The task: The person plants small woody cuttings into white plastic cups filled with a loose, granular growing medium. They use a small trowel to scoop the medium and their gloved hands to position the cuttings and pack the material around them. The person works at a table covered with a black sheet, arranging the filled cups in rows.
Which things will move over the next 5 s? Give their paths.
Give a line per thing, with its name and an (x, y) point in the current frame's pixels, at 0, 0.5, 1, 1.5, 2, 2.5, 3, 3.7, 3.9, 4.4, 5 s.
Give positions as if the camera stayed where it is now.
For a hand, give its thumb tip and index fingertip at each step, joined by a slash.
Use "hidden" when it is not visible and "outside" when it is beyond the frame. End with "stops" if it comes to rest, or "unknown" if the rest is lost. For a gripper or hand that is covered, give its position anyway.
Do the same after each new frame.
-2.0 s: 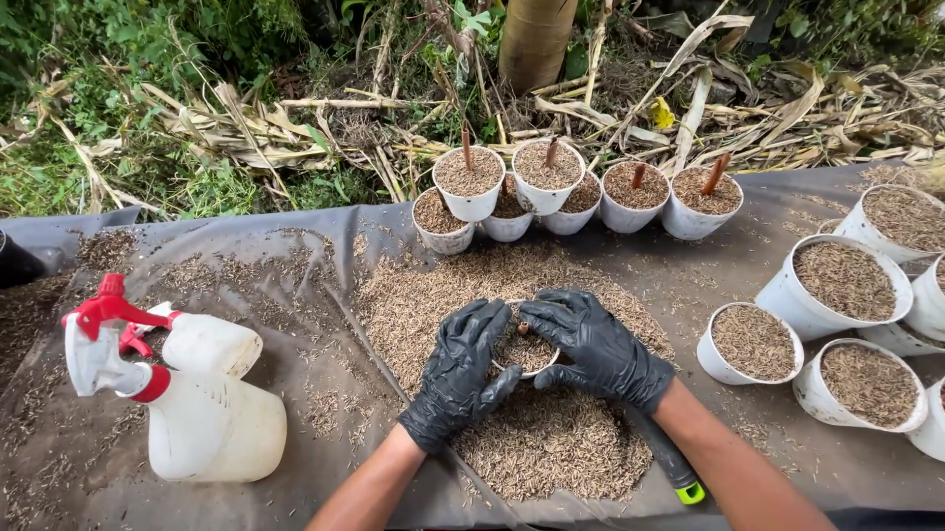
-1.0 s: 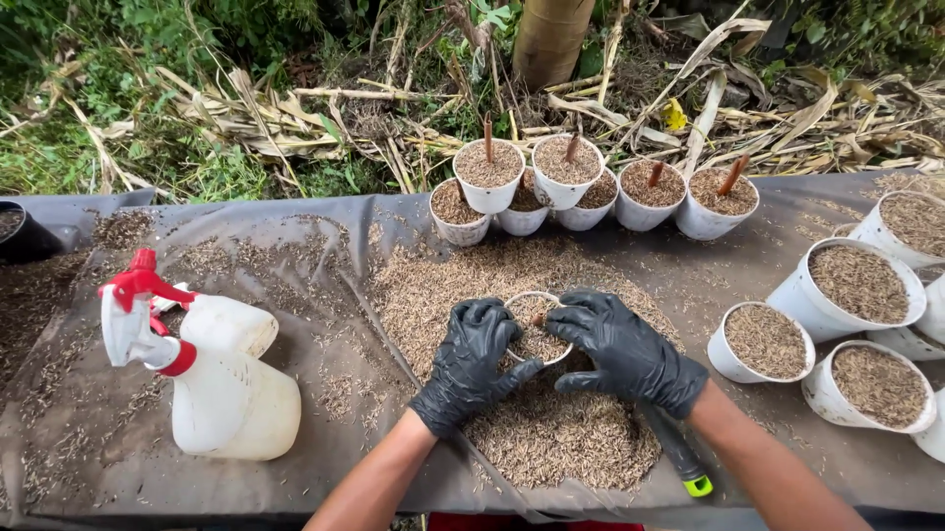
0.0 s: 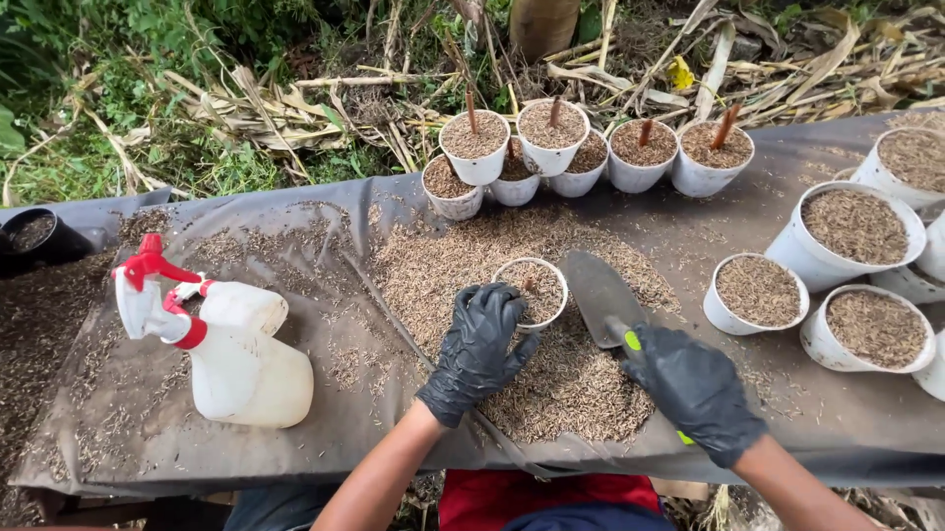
metal trowel with black and green handle: (628, 336) (738, 354) (750, 470) (650, 391) (689, 333) (623, 272) (726, 353) (673, 380) (707, 354) (645, 276) (656, 320)
left hand: (536, 333)/(524, 303) (568, 429)/(520, 361) (543, 406)/(512, 350) (532, 409)/(505, 354) (528, 412)/(491, 360) (520, 408)/(483, 359) (526, 392)/(494, 341) (526, 364)/(514, 338) (506, 361)/(488, 332) (522, 352)/(477, 310) (544, 333)/(509, 263)
right hand: (623, 350)/(624, 332) (758, 392)/(716, 352) (786, 485)/(752, 456) (686, 405)/(655, 375) (716, 339)/(677, 319) (674, 267)/(632, 243) (767, 366)/(727, 331) (708, 385)/(667, 369) (737, 369)/(731, 343) (672, 279)/(699, 259) (694, 316)/(660, 287)

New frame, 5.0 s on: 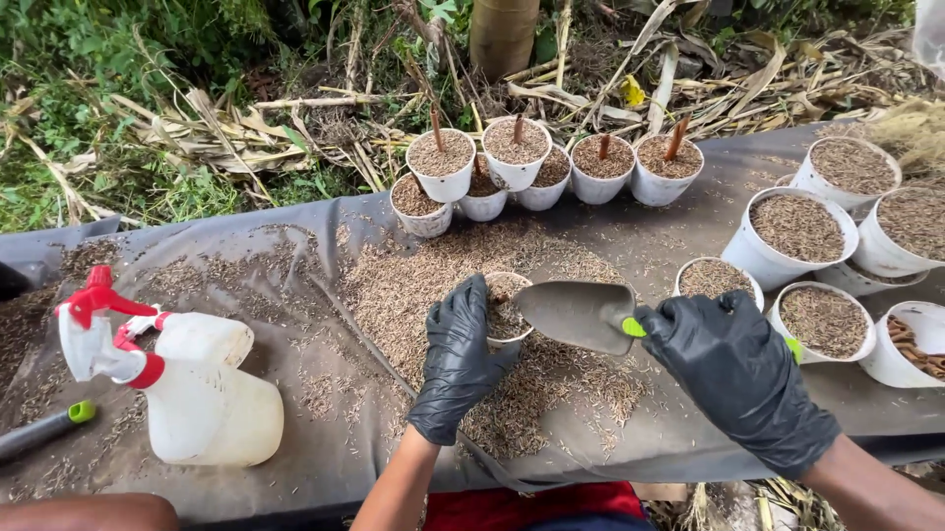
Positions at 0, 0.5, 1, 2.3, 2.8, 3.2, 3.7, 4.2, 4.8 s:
metal trowel with black and green handle: (623, 323) (623, 321) (616, 307) (679, 341) (609, 373) (635, 337) (598, 328) (643, 343) (615, 330)
left hand: (517, 344)/(479, 275) (523, 342)/(480, 271) (523, 344)/(489, 280) (506, 344)/(475, 272) (501, 381)/(451, 318) (466, 356)/(435, 304) (471, 351)/(453, 310) (519, 353)/(494, 290) (508, 355)/(497, 301)
right hand: (658, 316)/(624, 291) (647, 309)/(619, 293) (627, 315)/(620, 276) (694, 353)/(676, 325) (633, 374)/(592, 367) (666, 330)/(614, 329) (623, 334)/(611, 295) (675, 349)/(642, 333) (649, 332)/(599, 320)

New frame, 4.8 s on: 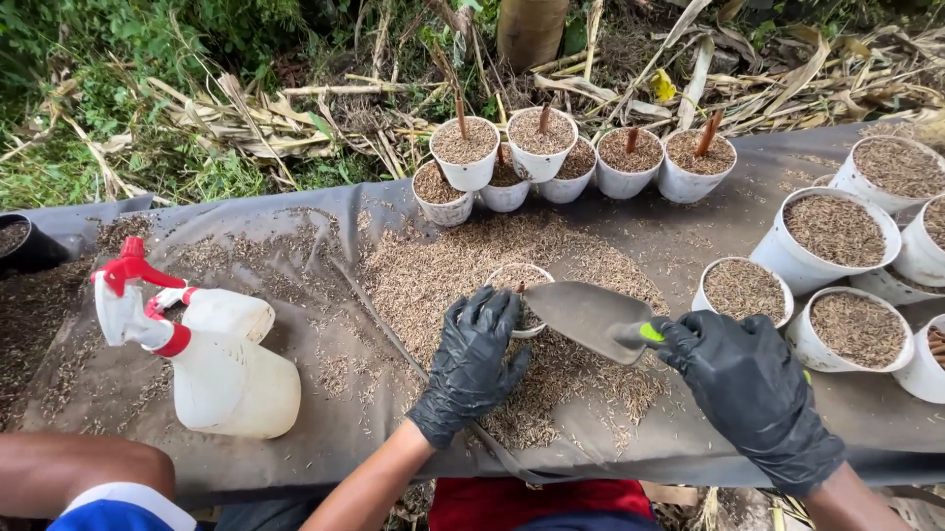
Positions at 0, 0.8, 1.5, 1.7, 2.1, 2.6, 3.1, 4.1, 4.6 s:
metal trowel with black and green handle: (638, 330) (626, 327) (638, 321) (636, 314) (626, 304) (656, 299) (620, 308) (602, 273) (602, 273)
left hand: (526, 350)/(517, 295) (537, 361)/(515, 292) (533, 362)/(529, 299) (532, 364)/(536, 302) (536, 361)/(530, 298) (526, 340)/(498, 268) (544, 337)/(512, 264) (536, 342)/(513, 258) (531, 343)/(518, 264)
right hand: (674, 334)/(622, 319) (658, 333)/(617, 309) (670, 322)/(632, 294) (667, 315)/(628, 288) (634, 314)/(614, 280) (667, 308)/(643, 284) (603, 324)/(634, 319) (528, 356)/(523, 260) (532, 354)/(523, 277)

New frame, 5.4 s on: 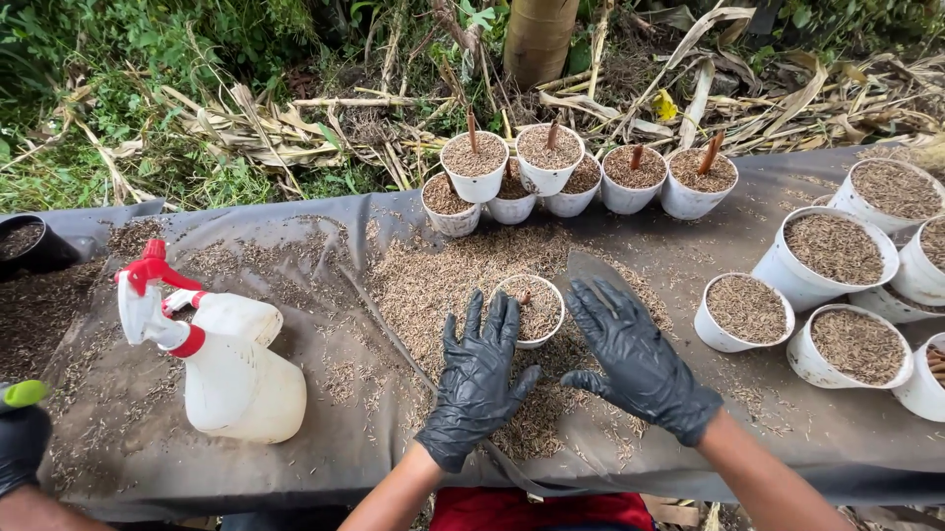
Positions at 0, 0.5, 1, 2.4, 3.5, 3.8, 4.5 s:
left hand: (535, 357)/(510, 296) (538, 373)/(530, 313) (539, 377)/(527, 312) (524, 376)/(502, 303) (521, 365)/(520, 312) (525, 364)/(526, 317) (504, 332)/(491, 299)
right hand: (547, 383)/(559, 287) (591, 403)/(605, 329) (644, 398)/(648, 353) (526, 370)/(529, 324) (700, 409)/(692, 378) (692, 407)/(685, 380) (693, 401)/(693, 374)

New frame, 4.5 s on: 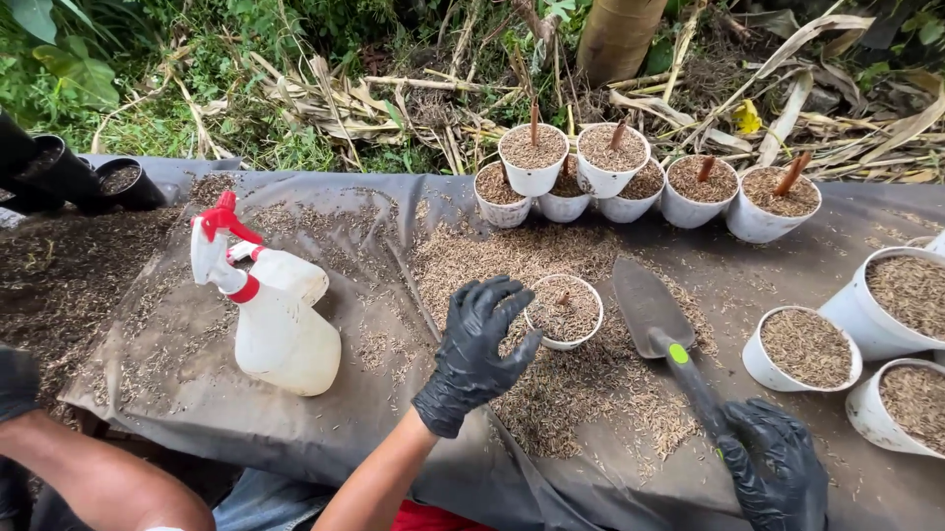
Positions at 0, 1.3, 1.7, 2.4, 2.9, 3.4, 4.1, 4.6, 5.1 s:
left hand: (539, 330)/(531, 295) (573, 345)/(577, 270) (566, 350)/(563, 272) (560, 360)/(561, 288) (554, 359)/(552, 292) (553, 370)/(559, 309) (550, 361)/(554, 316) (568, 361)/(557, 289) (567, 365)/(558, 295)
right hand: (728, 437)/(733, 408) (738, 438)/(740, 411) (729, 430)/(729, 404) (564, 363)/(573, 292) (575, 371)/(581, 296) (580, 367)/(578, 296) (579, 364)/(578, 300) (577, 367)/(582, 301) (562, 387)/(567, 309)

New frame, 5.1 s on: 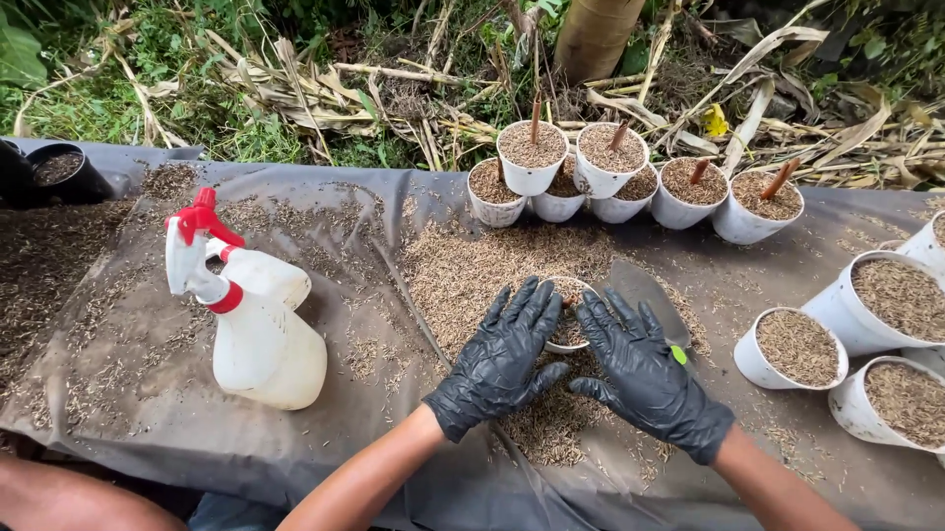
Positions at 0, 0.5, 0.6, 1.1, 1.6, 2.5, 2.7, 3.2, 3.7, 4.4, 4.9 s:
left hand: (574, 370)/(563, 298) (563, 376)/(569, 307) (564, 377)/(570, 308) (564, 370)/(550, 284) (561, 368)/(562, 283) (571, 358)/(563, 274) (572, 366)/(569, 279) (574, 360)/(569, 280) (572, 354)/(572, 283) (563, 340)/(564, 274) (570, 337)/(567, 272)
right hand: (567, 391)/(572, 312) (566, 391)/(567, 315) (564, 389)/(567, 314) (558, 374)/(565, 287) (567, 374)/(573, 294) (584, 359)/(585, 284) (583, 354)/(585, 285) (587, 364)/(582, 299) (587, 367)/(584, 297) (568, 347)/(578, 272) (575, 366)/(576, 281)

